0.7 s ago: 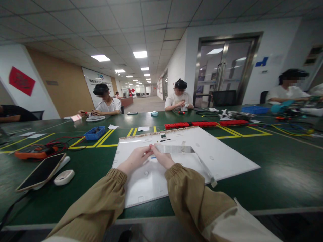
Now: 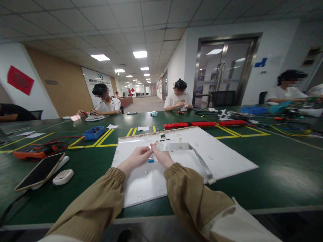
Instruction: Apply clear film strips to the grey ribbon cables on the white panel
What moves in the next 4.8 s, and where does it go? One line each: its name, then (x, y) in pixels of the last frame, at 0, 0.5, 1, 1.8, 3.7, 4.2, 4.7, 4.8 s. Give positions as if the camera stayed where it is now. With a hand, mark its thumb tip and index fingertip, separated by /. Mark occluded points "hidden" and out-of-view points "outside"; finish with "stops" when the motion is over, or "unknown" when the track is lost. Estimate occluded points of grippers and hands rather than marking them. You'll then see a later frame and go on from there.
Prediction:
grey flat ribbon cable: (184, 146) (180, 147) (165, 147) (164, 147) (161, 143) (160, 142) (159, 137) (159, 137)
left hand: (153, 151)/(148, 157) (150, 147)/(145, 153) (139, 142)/(137, 148) (150, 152)/(153, 143) (146, 147)/(149, 144) (145, 147)/(149, 140) (143, 144)/(147, 137) (143, 144)/(147, 137)

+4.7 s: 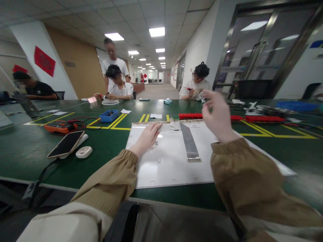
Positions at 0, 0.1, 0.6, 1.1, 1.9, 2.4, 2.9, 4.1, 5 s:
grey flat ribbon cable: (177, 126) (177, 126) (184, 133) (174, 136) (168, 136) (167, 135) (167, 131) (167, 131) (169, 140)
left hand: (159, 132)/(163, 125) (159, 132)/(163, 125) (161, 136)/(166, 129) (169, 144)/(171, 138) (166, 138)/(166, 139) (163, 134)/(166, 133) (148, 123)/(147, 121) (140, 121)/(146, 123) (161, 142)/(168, 141)
right hand: (196, 113)/(199, 98) (186, 127)/(189, 108) (187, 127)/(182, 129) (179, 132)/(174, 133) (175, 138)/(170, 143) (173, 139)/(171, 146) (177, 136)/(179, 147) (179, 139)/(174, 134) (177, 143)/(173, 144)

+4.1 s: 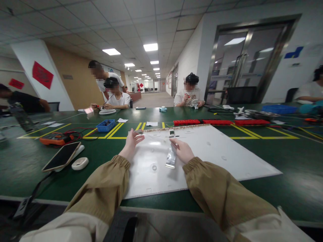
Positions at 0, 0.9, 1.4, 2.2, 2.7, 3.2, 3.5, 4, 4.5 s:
grey flat ribbon cable: (161, 138) (164, 146) stops
left hand: (136, 129)/(141, 132) (156, 149)/(163, 148) (164, 154)/(169, 153) (164, 152)/(164, 155) stops
right hand: (173, 145)/(168, 140) (172, 149)/(168, 150) (167, 149)/(164, 145) (166, 145)/(163, 145) (168, 143)/(166, 143) (168, 142)/(165, 147) (170, 141)/(169, 145) (171, 142)/(170, 148) (169, 144)/(168, 149)

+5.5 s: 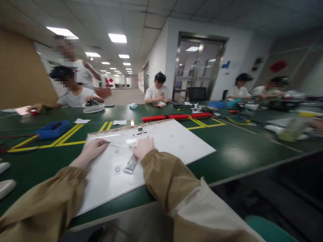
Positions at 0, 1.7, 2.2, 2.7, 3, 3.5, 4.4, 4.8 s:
grey flat ribbon cable: (126, 147) (123, 138) (123, 131) (128, 131) (132, 135) (146, 136) (147, 138) (149, 138)
right hand: (130, 147)/(138, 146) (133, 136)/(135, 134) (148, 125)/(146, 130) (153, 124)/(150, 132) (134, 132)/(135, 139) (123, 142)/(125, 147) (121, 140)/(122, 144) (124, 138)/(127, 146)

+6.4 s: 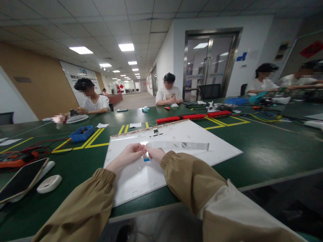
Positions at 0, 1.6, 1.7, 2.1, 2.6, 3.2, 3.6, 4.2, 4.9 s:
grey flat ribbon cable: (173, 145) (172, 146) (173, 146) (173, 146) (171, 145) (168, 145) (160, 139) (150, 140) (145, 143)
left hand: (146, 152)/(144, 153) (147, 154)/(145, 156) (147, 154)/(141, 156) (147, 154)/(143, 155) (143, 148)/(138, 153) (142, 144)/(137, 151) (132, 139)/(131, 145) (120, 139)/(121, 138) (140, 146)/(142, 144)

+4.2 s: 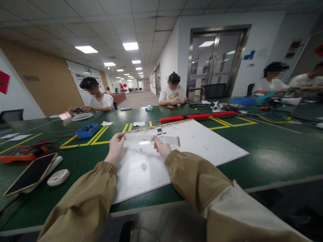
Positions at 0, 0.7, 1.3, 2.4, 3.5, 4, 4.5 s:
grey flat ribbon cable: (154, 138) (149, 141) (145, 144) stops
left hand: (125, 137)/(125, 136) (144, 145)/(146, 143) (143, 142)/(144, 143) (145, 144)/(145, 145) (145, 144)/(146, 145) (144, 143)/(146, 140) (144, 143)/(144, 144)
right hand: (155, 136)/(156, 149) (152, 139)/(150, 148) (148, 144)/(148, 153) (147, 147)/(149, 154) (146, 147)/(147, 151) (147, 146)/(148, 150) (147, 143)/(148, 148)

